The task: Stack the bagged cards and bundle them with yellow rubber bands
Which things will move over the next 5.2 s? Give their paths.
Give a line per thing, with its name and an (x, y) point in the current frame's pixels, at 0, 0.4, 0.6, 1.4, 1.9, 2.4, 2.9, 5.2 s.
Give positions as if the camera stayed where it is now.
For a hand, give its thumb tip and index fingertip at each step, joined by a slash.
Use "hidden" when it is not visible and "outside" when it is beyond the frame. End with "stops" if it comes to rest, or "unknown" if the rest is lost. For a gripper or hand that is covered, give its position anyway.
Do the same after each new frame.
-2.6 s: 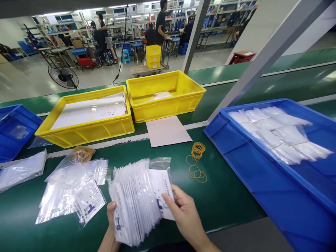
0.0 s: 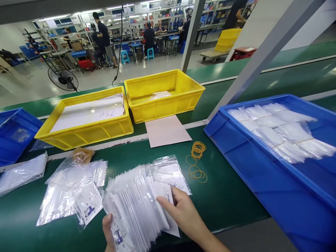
fanned stack of bagged cards: (135, 209) (135, 210) (133, 211) (134, 212) (131, 213) (128, 214) (129, 214) (133, 211)
left hand: (113, 213)/(111, 211) (113, 214)/(111, 211) (111, 219)/(110, 212) (115, 216)/(116, 206) (111, 219)/(112, 208) (109, 221)/(108, 209) (109, 221)/(109, 211) (115, 220)/(113, 220)
right hand: (158, 194)/(160, 202) (163, 189)/(164, 192) (169, 182)/(172, 191) (153, 198)/(158, 205) (161, 191)/(167, 197) (176, 173)/(179, 179) (168, 181)/(169, 181) (151, 198)/(166, 208)

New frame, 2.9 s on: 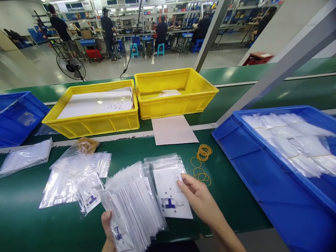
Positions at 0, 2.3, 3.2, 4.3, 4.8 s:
left hand: (112, 212)/(113, 202) (118, 212)/(116, 211) (119, 211)/(120, 205) (116, 214)/(117, 203) (122, 212)/(122, 203)
right hand: (176, 180)/(175, 180) (158, 195)/(172, 206) (178, 180)/(177, 171) (174, 182)/(168, 186) (157, 195)/(169, 206)

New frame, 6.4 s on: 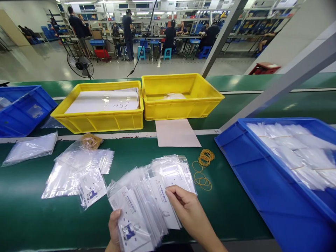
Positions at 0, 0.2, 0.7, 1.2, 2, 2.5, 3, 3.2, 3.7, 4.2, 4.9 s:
fanned stack of bagged cards: (139, 210) (138, 210) (133, 213) (132, 211) (139, 216) (133, 209) (132, 202) (135, 200) (139, 201) (135, 201) (139, 202)
left hand: (124, 209)/(124, 200) (124, 210)/(125, 201) (120, 215)/(120, 208) (117, 212)/(118, 202) (128, 218)/(137, 213) (121, 207)/(123, 200) (122, 201)/(123, 194) (125, 199)/(127, 194) (127, 200)/(132, 195) (127, 199)/(130, 193) (128, 203)/(132, 197)
right hand: (167, 190)/(167, 202) (163, 191)/(170, 204) (177, 185)/(185, 200) (161, 193)/(166, 203) (157, 201)/(166, 209) (176, 171)/(177, 165) (178, 170)/(179, 164) (160, 183)/(160, 186) (162, 181)/(163, 184) (174, 176)/(182, 191) (156, 186)/(169, 197)

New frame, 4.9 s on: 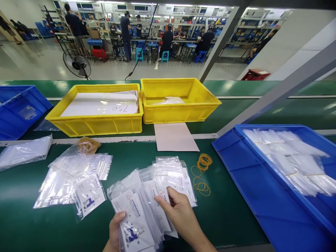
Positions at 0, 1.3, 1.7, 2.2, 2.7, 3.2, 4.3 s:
fanned stack of bagged cards: (139, 211) (125, 211) (126, 217) (113, 215) (109, 216) (117, 216) (116, 219)
pile of bagged cards: (175, 181) (200, 176) stops
left hand: (127, 212)/(132, 206) (110, 216)/(111, 208) (115, 218)/(122, 206) (105, 215)/(109, 203) (100, 218)/(100, 206) (106, 217)/(111, 207) (109, 219)/(114, 210)
right hand: (157, 195)/(170, 206) (181, 179)/(178, 167) (145, 202)/(146, 217) (149, 187)/(158, 201) (143, 188)/(143, 188) (141, 195)/(139, 197) (141, 197)/(158, 205)

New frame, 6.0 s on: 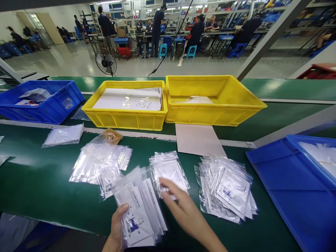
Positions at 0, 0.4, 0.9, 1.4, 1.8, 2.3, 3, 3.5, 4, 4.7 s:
left hand: (129, 205)/(134, 199) (130, 206)/(133, 201) (135, 206)/(141, 200) (122, 207)/(126, 198) (124, 206)/(131, 199) (129, 206)/(134, 200) (133, 207)/(142, 199) (128, 205)/(133, 197) (135, 202)/(139, 198) unknown
right hand: (163, 188)/(159, 185) (172, 181)/(174, 190) (155, 195)/(167, 206) (177, 172)/(174, 171) (170, 184)/(176, 200) (162, 192)/(170, 208) (155, 199)/(170, 209) (176, 172)/(175, 170) (177, 173)/(176, 165) (173, 176)/(173, 166)

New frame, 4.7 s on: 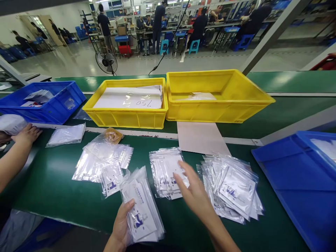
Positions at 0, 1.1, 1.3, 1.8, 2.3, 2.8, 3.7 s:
right hand: (173, 174)/(173, 164) (162, 187)/(167, 202) (177, 171)/(175, 169) (162, 186)/(173, 199) (168, 178)/(168, 172) (169, 179)/(171, 168) (162, 186)/(162, 195)

